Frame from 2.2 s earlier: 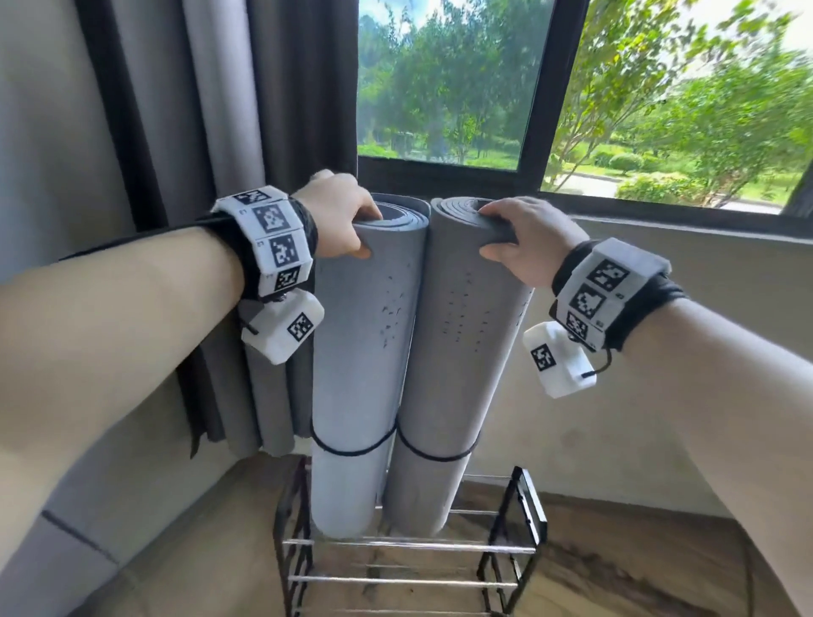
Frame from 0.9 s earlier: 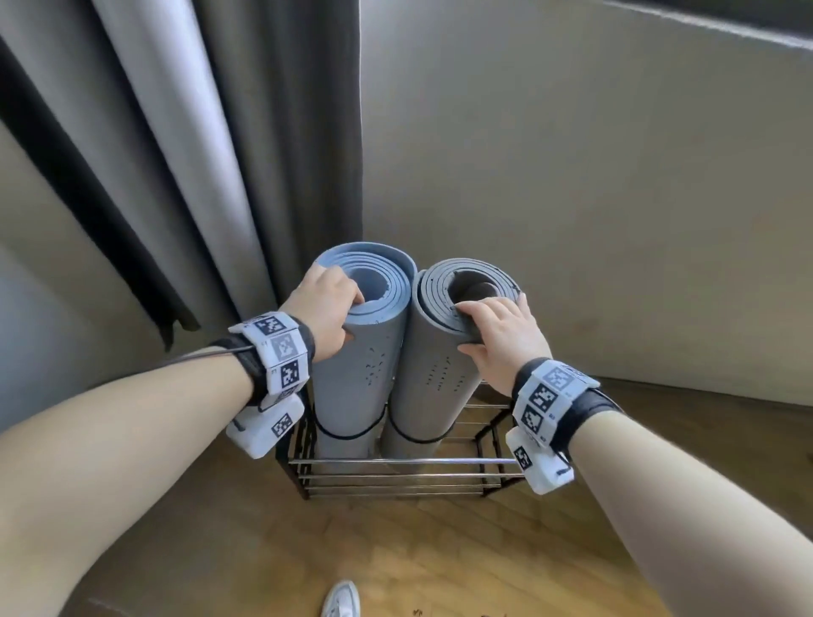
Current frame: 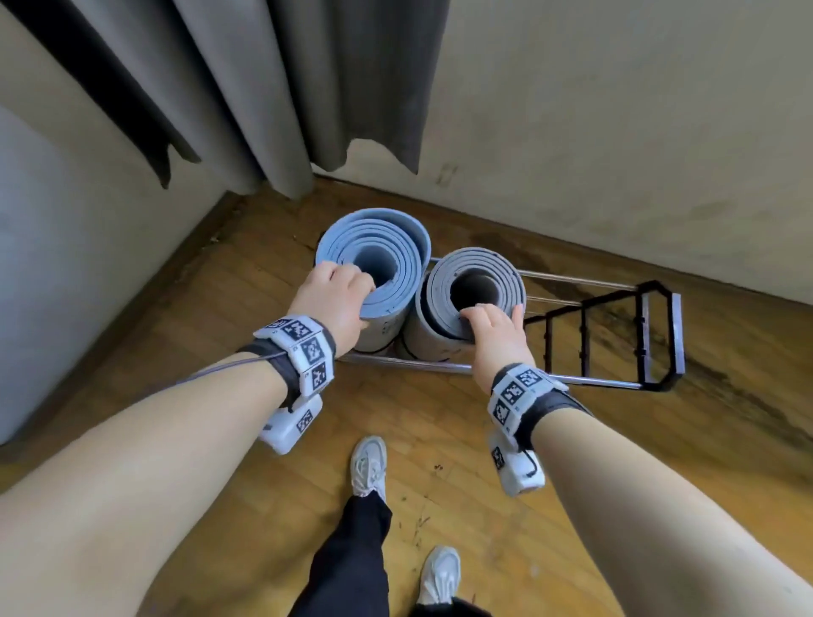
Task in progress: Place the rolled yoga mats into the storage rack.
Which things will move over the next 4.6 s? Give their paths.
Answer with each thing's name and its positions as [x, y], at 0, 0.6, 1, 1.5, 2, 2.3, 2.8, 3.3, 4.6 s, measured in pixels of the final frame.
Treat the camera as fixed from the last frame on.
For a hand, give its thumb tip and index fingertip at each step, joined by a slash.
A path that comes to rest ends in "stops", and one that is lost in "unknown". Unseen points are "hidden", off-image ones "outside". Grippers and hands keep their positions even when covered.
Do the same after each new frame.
left hand: [369, 317]/[367, 284] [391, 302]/[380, 271] [391, 306]/[385, 270] [404, 329]/[405, 263] [398, 531]/[381, 447] outside outside outside outside
right hand: [487, 352]/[461, 309] [475, 354]/[468, 314] [452, 354]/[476, 301] [459, 361]/[483, 299] [471, 525]/[493, 445] outside outside outside outside

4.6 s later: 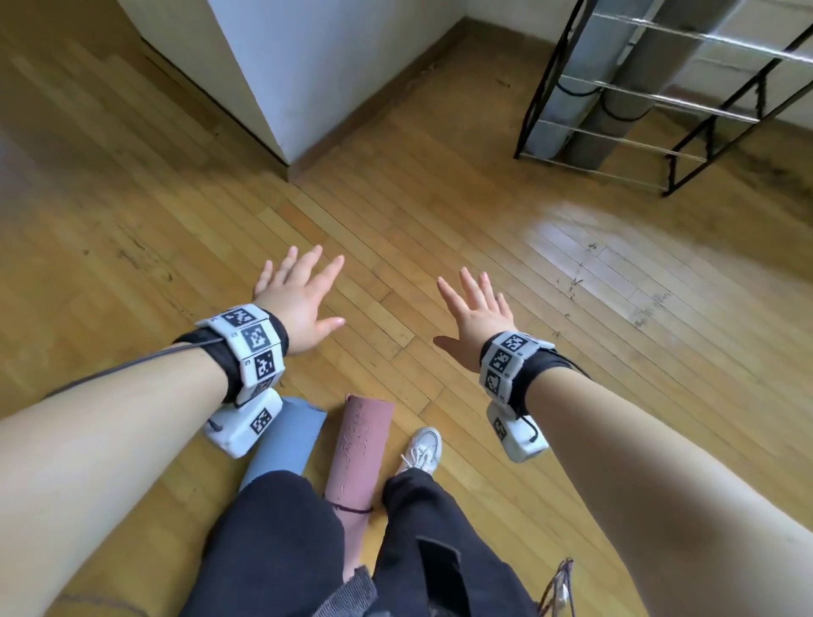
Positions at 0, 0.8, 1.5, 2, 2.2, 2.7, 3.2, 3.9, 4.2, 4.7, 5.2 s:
blue rolled yoga mat: [285, 448] [285, 448] [268, 466] [307, 335] [331, 281] [365, 256] [370, 237] [451, 199] [622, 101] outside outside
pink rolled yoga mat: [356, 477] [356, 477] [339, 465] [363, 333] [391, 268] [432, 203] [425, 176] [552, 129] outside outside outside
left hand: [344, 314]/[341, 253] [304, 391]/[310, 370] [293, 419]/[296, 408] [327, 318]/[334, 302] [332, 286]/[343, 270] [356, 301]/[371, 248] [369, 264]/[381, 216] [431, 201]/[452, 199] [587, 90]/[603, 95] outside outside
right hand: [435, 338]/[439, 277] [352, 408]/[371, 378] [354, 421]/[369, 401] [385, 345]/[405, 303] [409, 324]/[416, 276] [431, 251]/[434, 207] [437, 232]/[429, 182] [560, 172]/[548, 116] [753, 54]/outside outside unknown

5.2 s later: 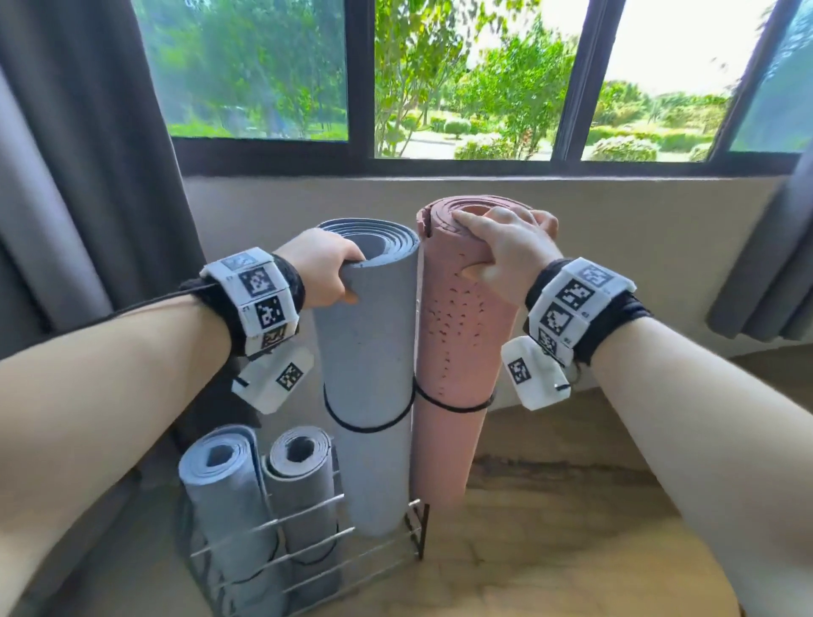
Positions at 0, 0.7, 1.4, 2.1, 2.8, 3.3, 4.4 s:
blue rolled yoga mat: [368, 379] [342, 327] [340, 319] [353, 325] [357, 371] [359, 390] [347, 422]
pink rolled yoga mat: [459, 354] [423, 276] [405, 325] [411, 331] [414, 340] [412, 348] [392, 396]
left hand: [359, 293]/[362, 266] [322, 264]/[323, 253] [324, 261]/[332, 250] [335, 279]/[348, 259] [346, 355]/[343, 344] [346, 371]/[347, 363] [353, 449]/[351, 428]
right hand: [460, 260]/[452, 200] [411, 197]/[399, 154] [399, 271]/[392, 239] [408, 282]/[402, 250] [402, 305]/[396, 274] [409, 324]/[401, 292] [407, 407]/[393, 394]

